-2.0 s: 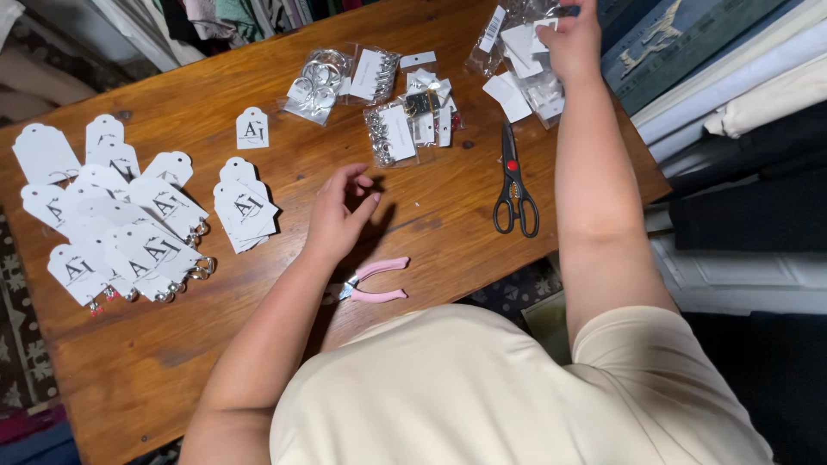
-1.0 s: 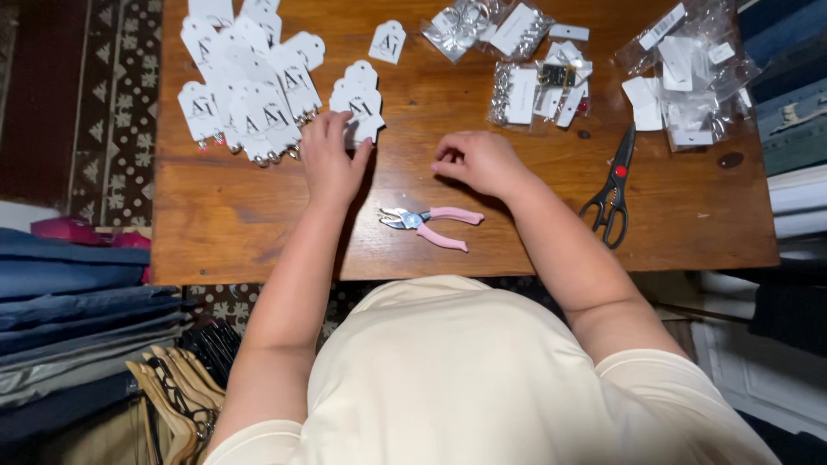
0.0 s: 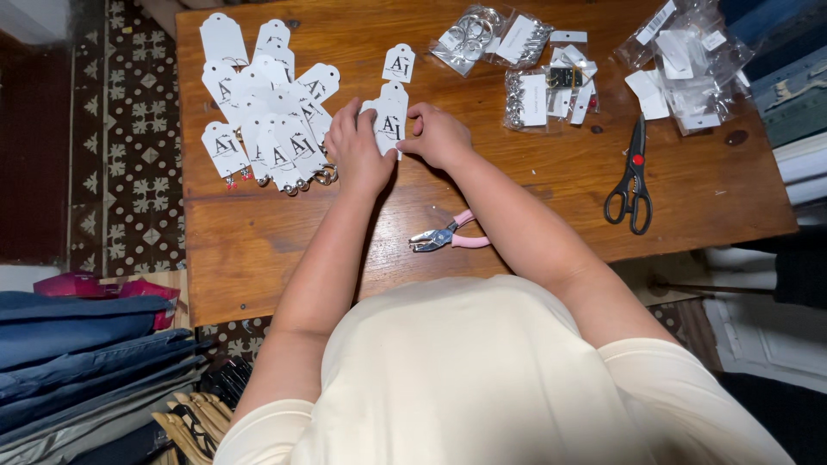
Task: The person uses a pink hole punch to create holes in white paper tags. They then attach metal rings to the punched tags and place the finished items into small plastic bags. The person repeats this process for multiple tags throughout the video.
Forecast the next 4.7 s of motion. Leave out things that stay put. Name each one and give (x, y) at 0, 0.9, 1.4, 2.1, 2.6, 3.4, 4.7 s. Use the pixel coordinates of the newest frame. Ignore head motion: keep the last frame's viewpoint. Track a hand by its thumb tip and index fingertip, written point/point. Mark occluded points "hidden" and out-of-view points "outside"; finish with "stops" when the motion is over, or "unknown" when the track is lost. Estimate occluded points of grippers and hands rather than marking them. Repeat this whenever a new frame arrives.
pink-handled hole punch: (451, 236) (449, 230) (472, 174) (473, 169) (455, 208) (472, 208) (465, 163)
white paper tag with logo: (390, 121) (380, 101) (388, 117) (429, 177) (416, 218) (434, 191) (403, 113)
small stack of white paper tags: (385, 114) (371, 127) stops
left hand: (393, 152)/(375, 117) (361, 123)/(359, 121) (396, 147)/(388, 143) (446, 197)/(448, 168) (432, 236)/(430, 228) (441, 215)/(464, 172) (406, 141)/(402, 153)
right hand: (401, 148)/(410, 118) (458, 234)/(448, 199) (488, 216)/(467, 169) (452, 207)/(469, 165) (447, 244)/(440, 201) (493, 232)/(443, 250) (458, 198)/(452, 170)

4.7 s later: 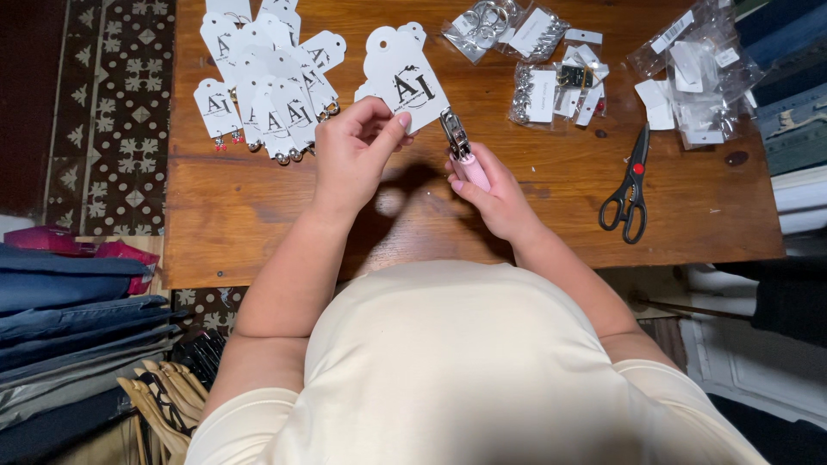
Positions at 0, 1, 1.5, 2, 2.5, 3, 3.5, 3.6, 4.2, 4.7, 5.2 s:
pink-handled hole punch: (464, 152) (465, 150) (461, 149) (460, 166) (460, 180) (452, 176) (446, 168) (446, 166) stops
white paper tag with logo: (406, 81) (401, 76) (399, 72) (404, 72) (424, 81) (409, 87) (395, 95) stops
left hand: (405, 116)/(401, 128) (417, 120)/(411, 135) (413, 119)/(409, 133) (415, 116)/(411, 126) (424, 121)/(419, 131) (425, 122)/(420, 134) (426, 121)/(412, 137) (426, 121)/(414, 135) (428, 118)/(418, 133) (432, 119)/(421, 133) (430, 119)/(425, 130)
right hand: (453, 184)/(451, 155) (455, 170)/(456, 159) (452, 180)/(456, 157) (479, 198)/(441, 168) (457, 207)/(434, 182) (452, 216)/(435, 179) (453, 201)/(437, 174) (455, 199)/(437, 173) (453, 194)/(440, 178) (454, 191)/(445, 182) (458, 190)/(450, 182)

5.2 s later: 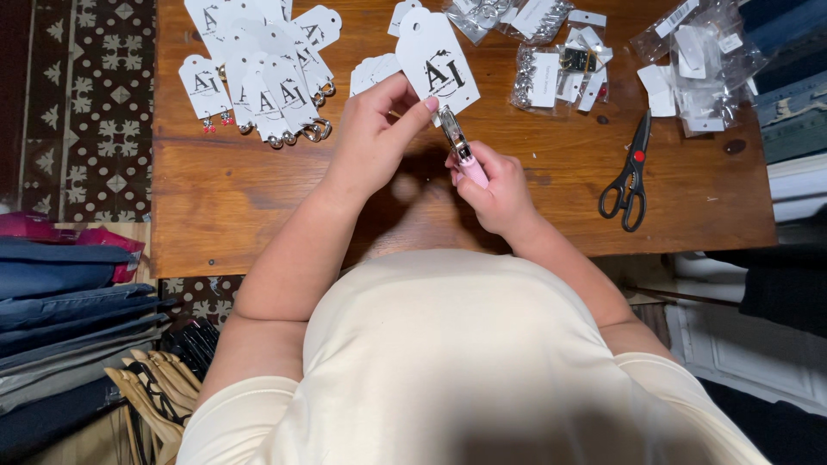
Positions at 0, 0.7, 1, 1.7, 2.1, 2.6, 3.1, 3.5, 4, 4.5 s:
pink-handled hole punch: (461, 150) (458, 181) (477, 186) (486, 150) (499, 156) (526, 166) stops
white paper tag with logo: (438, 67) (437, 72) (440, 74) (399, 129) (417, 145) (439, 141) stops
small clear plastic bag: (539, 78) (539, 78) (539, 78) (539, 78) (539, 78) (543, 66) (485, 126) (495, 131) (481, 131) (478, 135)
white card of silver hoops: (540, 78) (540, 78) (540, 78) (540, 78) (540, 78) (544, 65) (484, 132) (494, 130) (483, 126) (480, 129)
left hand: (435, 102)/(429, 113) (428, 96)/(414, 118) (420, 93)/(409, 114) (378, 146)/(377, 158) (389, 169)/(375, 180) (396, 148)/(376, 162) (463, 116)/(478, 106) (465, 137)/(465, 128) (468, 144)/(475, 97) (462, 121)/(468, 99)
right hand: (460, 177)/(452, 168) (452, 197)/(431, 181) (458, 212)/(440, 189) (487, 165)/(484, 143) (497, 175)/(497, 157) (556, 87)/(579, 57) (506, 121)/(508, 105) (512, 102)/(523, 93) (473, 137)/(470, 127) (469, 136)/(460, 140)

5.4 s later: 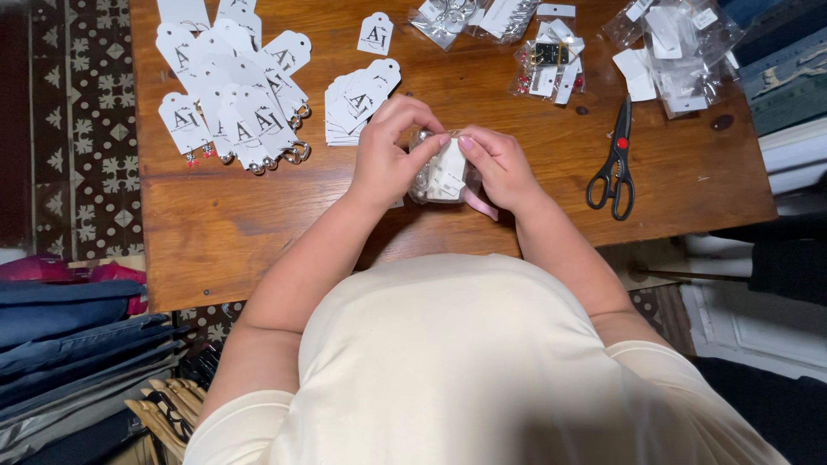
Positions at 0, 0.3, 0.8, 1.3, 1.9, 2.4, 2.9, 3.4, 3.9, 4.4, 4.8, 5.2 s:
small clear plastic bag: (442, 168) (447, 173) (446, 147) (441, 149) (438, 147) (443, 142) (442, 146) (437, 155) (425, 131) (446, 113) (443, 124) (445, 130)
white card of silver hoops: (443, 171) (450, 174) (446, 144) (441, 146) (439, 138) (443, 141) (442, 145) (438, 155) (426, 134) (446, 123) (453, 133) (456, 134)
left hand: (448, 135)/(441, 131) (445, 131)/(436, 131) (437, 143)/(436, 100) (425, 133)/(429, 111) (421, 131)/(414, 139) (434, 127)/(441, 107) (440, 131)/(437, 111) (439, 131)/(427, 132) (385, 79)/(386, 92) (419, 115)/(414, 119) (393, 106)/(381, 112) (404, 122)/(424, 136)
right hand: (465, 137)/(456, 159) (459, 135)/(448, 162) (472, 123)/(452, 132) (460, 124)/(451, 142) (446, 130)/(438, 141) (460, 127)/(446, 129) (460, 130)/(448, 135) (448, 140)/(442, 147) (458, 127)/(458, 145) (444, 134)/(449, 113) (467, 134)/(464, 128) (472, 127)/(460, 119)

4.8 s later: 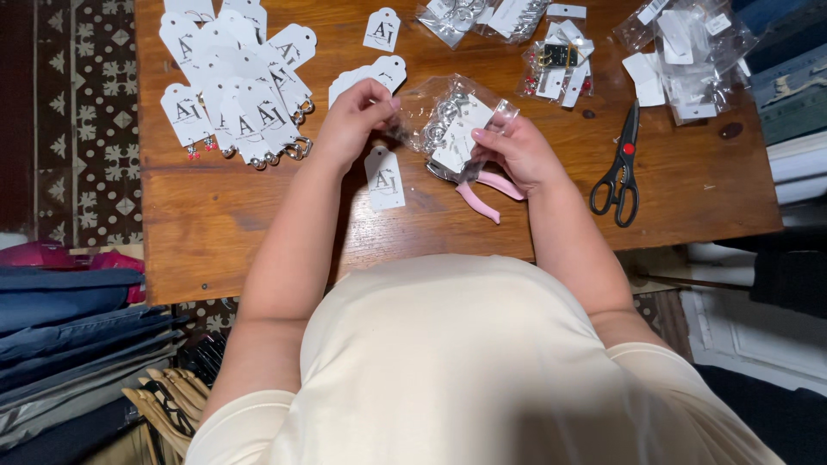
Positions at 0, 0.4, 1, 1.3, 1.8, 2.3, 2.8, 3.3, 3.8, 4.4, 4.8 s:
small clear plastic bag: (448, 123) (451, 130) (455, 131) (458, 131) (464, 113) (471, 116) (470, 103) (458, 101) (487, 94) (502, 78) (502, 78)
white card of silver hoops: (457, 132) (460, 133) (464, 132) (464, 133) (452, 111) (455, 118) (452, 110) (449, 104) (436, 110) (445, 125) (458, 122)
left hand: (398, 103)/(386, 109) (409, 120)/(429, 135) (442, 127)/(437, 120) (442, 132)/(432, 131) (418, 106)/(414, 108) (419, 127)/(409, 117) (438, 140)/(441, 132) (451, 134)/(447, 119) (414, 111)/(414, 111) (423, 108)/(429, 110) (438, 145)/(444, 108)
right hand: (472, 133)/(470, 128) (477, 127)/(465, 118) (490, 114)/(471, 107) (488, 110)/(474, 109) (495, 106)/(484, 109) (484, 133)/(482, 118) (480, 129)/(481, 114) (474, 125)/(469, 112) (499, 110)/(489, 103) (455, 134)/(466, 99) (455, 124)/(454, 117)

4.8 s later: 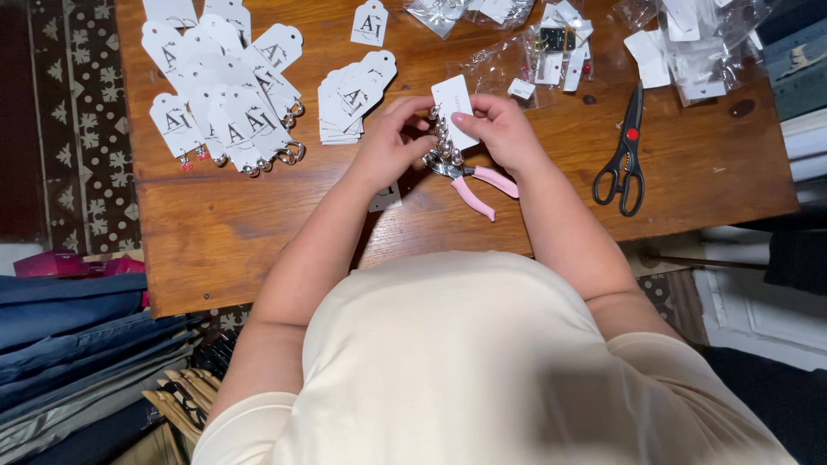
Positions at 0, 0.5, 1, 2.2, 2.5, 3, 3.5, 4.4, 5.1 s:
white card of silver hoops: (452, 115) (435, 117) (429, 125) (428, 110) (436, 109) (442, 90) stops
silver metal hoop: hidden hidden hidden (406, 107) (403, 114) (378, 127) (387, 131) (382, 122) (404, 125)
left hand: (432, 140)/(437, 102) (417, 122)/(412, 119) (419, 120)/(420, 117) (408, 113)/(414, 99) (398, 105)/(408, 98) (372, 120)/(380, 111) (388, 135)/(385, 123) (371, 121)/(375, 117) (395, 131)/(395, 123)
right hand: (448, 118)/(448, 110) (449, 102)/(440, 106) (434, 124)/(435, 117) (428, 130)/(429, 123) (440, 122)/(441, 119) (411, 140)/(409, 146) (389, 142)/(393, 133) (401, 142)/(406, 141) (413, 109)/(411, 110)

